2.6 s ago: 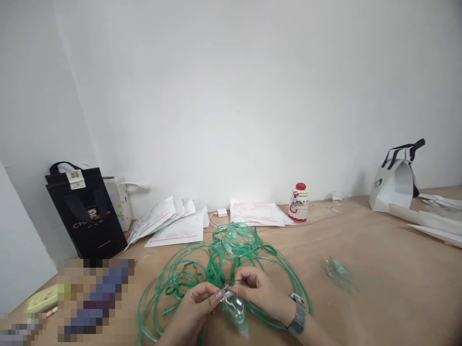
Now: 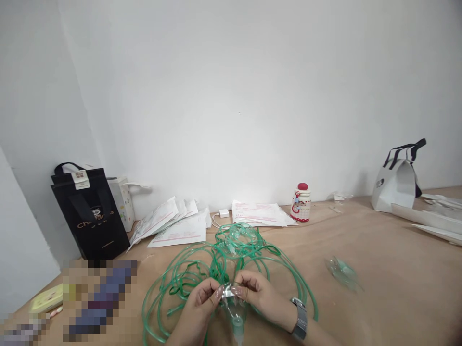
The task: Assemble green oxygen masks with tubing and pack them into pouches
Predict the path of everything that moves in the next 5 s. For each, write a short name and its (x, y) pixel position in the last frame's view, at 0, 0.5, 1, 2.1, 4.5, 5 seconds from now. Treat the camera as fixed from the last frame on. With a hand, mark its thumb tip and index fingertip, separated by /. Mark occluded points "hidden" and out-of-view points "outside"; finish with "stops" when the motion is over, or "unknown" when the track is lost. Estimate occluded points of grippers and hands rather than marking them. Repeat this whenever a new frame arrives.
left hand: (225, 287)/(222, 297) (224, 287)/(224, 296) (223, 292)/(220, 296) (218, 285)/(216, 293) (227, 285)/(231, 303) (219, 280)/(221, 286)
right hand: (233, 291)/(239, 294) (236, 287)/(243, 293) (238, 289)/(241, 293) (234, 278)/(236, 291) (239, 280)/(242, 300) (272, 261)/(265, 250)

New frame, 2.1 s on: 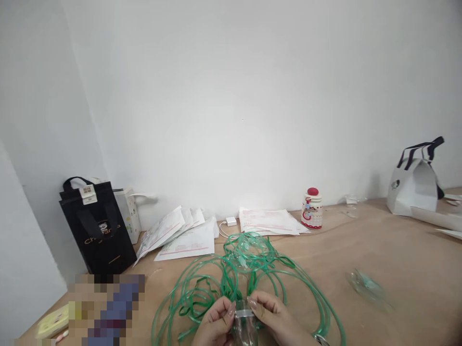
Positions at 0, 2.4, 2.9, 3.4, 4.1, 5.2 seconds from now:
clear green oxygen mask with metal nose clip: (245, 327) (254, 340) (244, 332) (245, 340) (247, 327) (249, 316)
green elastic strap: (282, 260) (282, 260) (282, 260) (290, 268) (342, 248) (304, 297)
left hand: (232, 310)/(229, 318) (240, 309)/(246, 330) (232, 303)/(234, 309) (237, 311)/(237, 313) (231, 304)/(237, 312) (250, 338)/(241, 305)
right hand: (249, 302)/(251, 316) (254, 304)/(258, 327) (287, 278)/(278, 265) (284, 260)/(286, 262) (366, 186)/(370, 189) (283, 263)/(279, 260)

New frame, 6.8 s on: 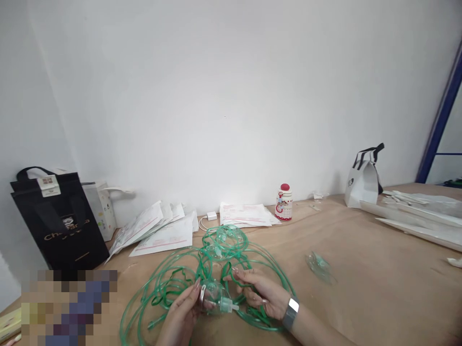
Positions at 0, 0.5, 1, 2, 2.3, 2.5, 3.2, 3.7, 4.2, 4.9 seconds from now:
clear green oxygen mask with metal nose clip: (214, 298) (217, 298) (215, 303) (218, 297) (222, 296) (220, 298) (218, 304) (218, 306) (220, 305) (222, 324)
green elastic strap: (253, 308) (252, 308) (253, 310) (248, 308) (253, 314) (245, 310) (259, 280) stops
left hand: (201, 285)/(205, 287) (203, 290)/(211, 290) (201, 288)/(201, 295) (209, 293)/(214, 289) (212, 297)/(218, 292) (213, 298)/(219, 289) (213, 298)/(219, 290) (213, 298)/(219, 290) (213, 300)/(220, 293) (218, 310)/(217, 326)
right hand: (235, 267)/(232, 280) (233, 273)/(229, 276) (234, 267)/(229, 274) (228, 279)/(225, 287) (229, 275)/(227, 284) (228, 278)/(229, 282) (218, 299)/(227, 305) (218, 297)/(226, 303) (224, 296)/(229, 304) (224, 324)/(225, 319)

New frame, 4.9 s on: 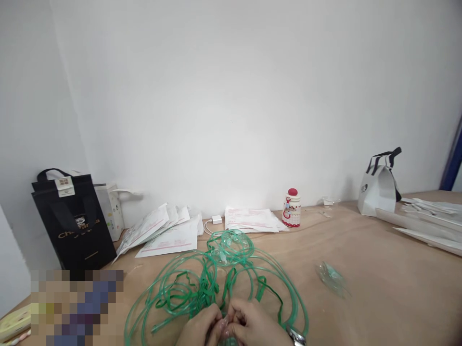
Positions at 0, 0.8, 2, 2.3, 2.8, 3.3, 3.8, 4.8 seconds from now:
clear green oxygen mask with metal nose clip: (226, 334) (222, 336) (220, 296) (223, 299) (206, 306) (202, 312) (199, 316) (224, 320)
green elastic strap: (266, 289) (237, 334) (233, 298) (236, 305) (246, 278) (253, 284) (257, 292) (253, 331)
left hand: (222, 319)/(221, 335) (220, 302)/(217, 316) (209, 298)/(210, 288) (211, 302)/(211, 293) (199, 311)/(202, 298) (197, 305)/(199, 299) (192, 294)/(192, 300) (212, 301)/(210, 307)
right hand: (228, 334)/(229, 329) (230, 314)/(234, 322) (240, 274)/(234, 276) (237, 281)/(239, 286) (263, 251)/(266, 249) (288, 240)/(287, 238) (277, 240)/(273, 242) (238, 284)/(235, 285)

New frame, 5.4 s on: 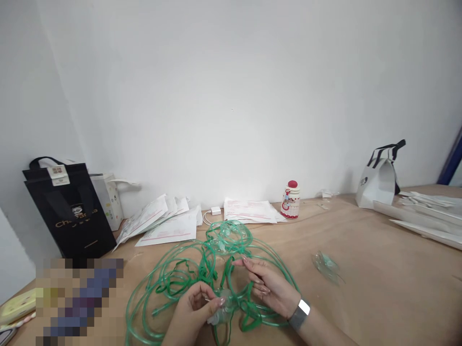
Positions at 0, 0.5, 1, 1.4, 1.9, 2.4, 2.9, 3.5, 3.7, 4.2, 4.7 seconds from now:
green elastic strap: (248, 307) (248, 316) (244, 325) (243, 326) (247, 326) (247, 327) (248, 327) (250, 321) (249, 322) (250, 325) (252, 318)
left hand: (221, 298)/(213, 300) (221, 300)/(218, 289) (220, 304)/(219, 290) (220, 305)/(219, 291) (218, 302)/(217, 290) (218, 301)/(217, 289) (220, 306)/(219, 292) (220, 303)/(218, 292) (220, 303)/(217, 293) (221, 305)/(220, 293) (218, 299)/(218, 287)
right hand: (244, 258)/(238, 265) (230, 277)/(233, 287) (229, 300)/(229, 312) (230, 303)/(229, 316) (231, 291)/(232, 303) (229, 294)/(229, 306) (229, 301)/(228, 312) (232, 291)/(232, 302) (233, 293)/(233, 304) (229, 293)/(234, 302) (232, 279)/(229, 285)

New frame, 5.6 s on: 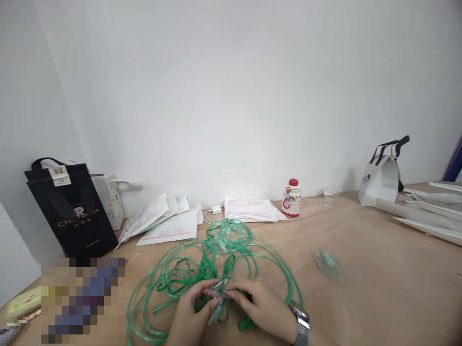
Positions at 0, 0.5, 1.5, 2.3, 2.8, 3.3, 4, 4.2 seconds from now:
clear green oxygen mask with metal nose clip: (219, 301) (218, 304) (218, 310) (221, 308) (221, 307) (224, 310) (223, 304) (223, 303)
green elastic strap: (245, 323) (254, 331) (228, 313) (229, 310) (230, 310) (232, 314) (241, 300) (242, 303)
left hand: (219, 297)/(220, 282) (219, 304)/(222, 288) (219, 308)/(211, 271) (219, 311)/(216, 276) (218, 311)/(217, 278) (221, 313)/(219, 279) (218, 306)/(213, 263) (220, 305)/(215, 264)
right hand: (230, 289)/(220, 294) (230, 294)/(224, 301) (230, 294)/(229, 300) (230, 292)/(232, 305) (230, 292)/(229, 292) (230, 291)/(229, 295) (222, 292)/(226, 289) (225, 285)/(228, 284)

